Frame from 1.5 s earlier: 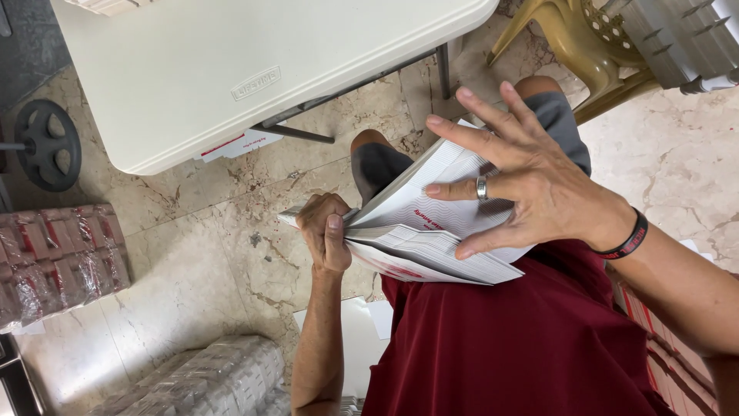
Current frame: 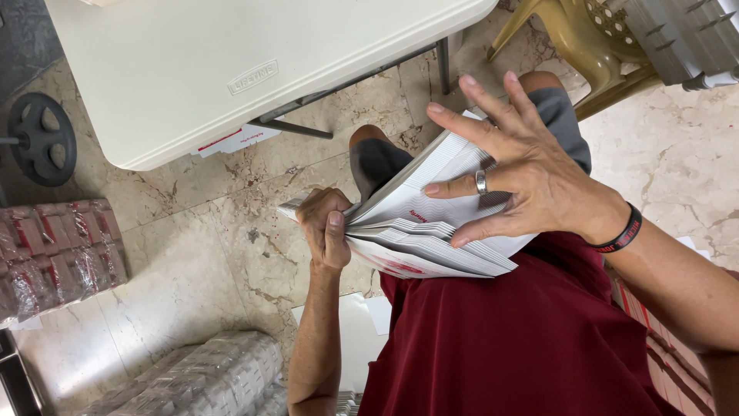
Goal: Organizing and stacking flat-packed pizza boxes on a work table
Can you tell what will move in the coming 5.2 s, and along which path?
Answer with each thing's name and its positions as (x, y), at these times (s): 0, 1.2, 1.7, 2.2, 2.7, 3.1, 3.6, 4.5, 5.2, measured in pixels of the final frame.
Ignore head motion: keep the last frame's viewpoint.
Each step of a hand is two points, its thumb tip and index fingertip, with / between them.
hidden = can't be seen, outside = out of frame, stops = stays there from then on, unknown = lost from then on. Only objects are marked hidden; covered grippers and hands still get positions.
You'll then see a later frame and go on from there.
bundle of flat white-and-red pizza boxes: (421, 214) (417, 214) (414, 216) (412, 214) (424, 203) (431, 185) (427, 196) (429, 177) outside
thin batch of flat white-and-red pizza boxes: hidden hidden hidden hidden hidden (426, 193) (358, 82) outside outside
left hand: (334, 213)/(346, 222) (335, 213)/(347, 222) (337, 210)/(348, 220) (337, 207)/(349, 218) (434, 97)/(424, 150) (407, 82)/(420, 92) (312, 213)/(314, 205) (352, 186)/(358, 190) (89, 58)/(15, 21)
right hand: (449, 247)/(425, 194) (438, 216)/(432, 174) (430, 248)/(412, 196) (434, 216)/(419, 181) (487, 166)/(504, 153) (505, 155)/(500, 149) outside (568, 98)/(572, 93) outside

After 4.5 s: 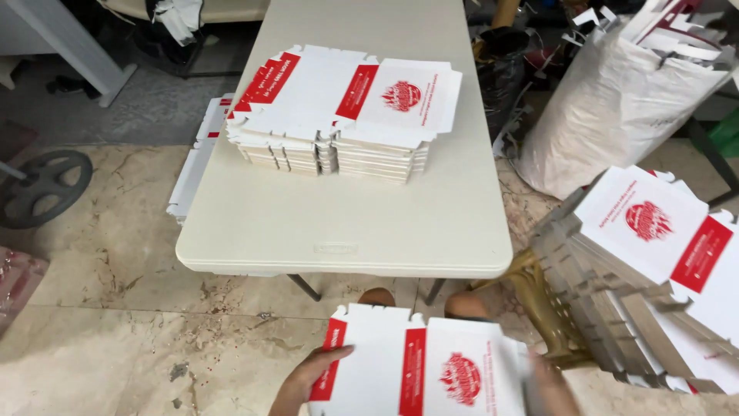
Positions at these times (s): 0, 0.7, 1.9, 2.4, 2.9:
bundle of flat white-and-red pizza boxes: (416, 367) (408, 193) (434, 185) (720, 240) (710, 252)
left hand: (355, 348)/(351, 354) (289, 200)/(263, 169) (319, 179)/(310, 162) (625, 168)/(619, 164) (639, 176)/(606, 196)
right hand: (531, 344)/(532, 341) (533, 190)/(558, 156) (605, 211)/(611, 183) outside outside

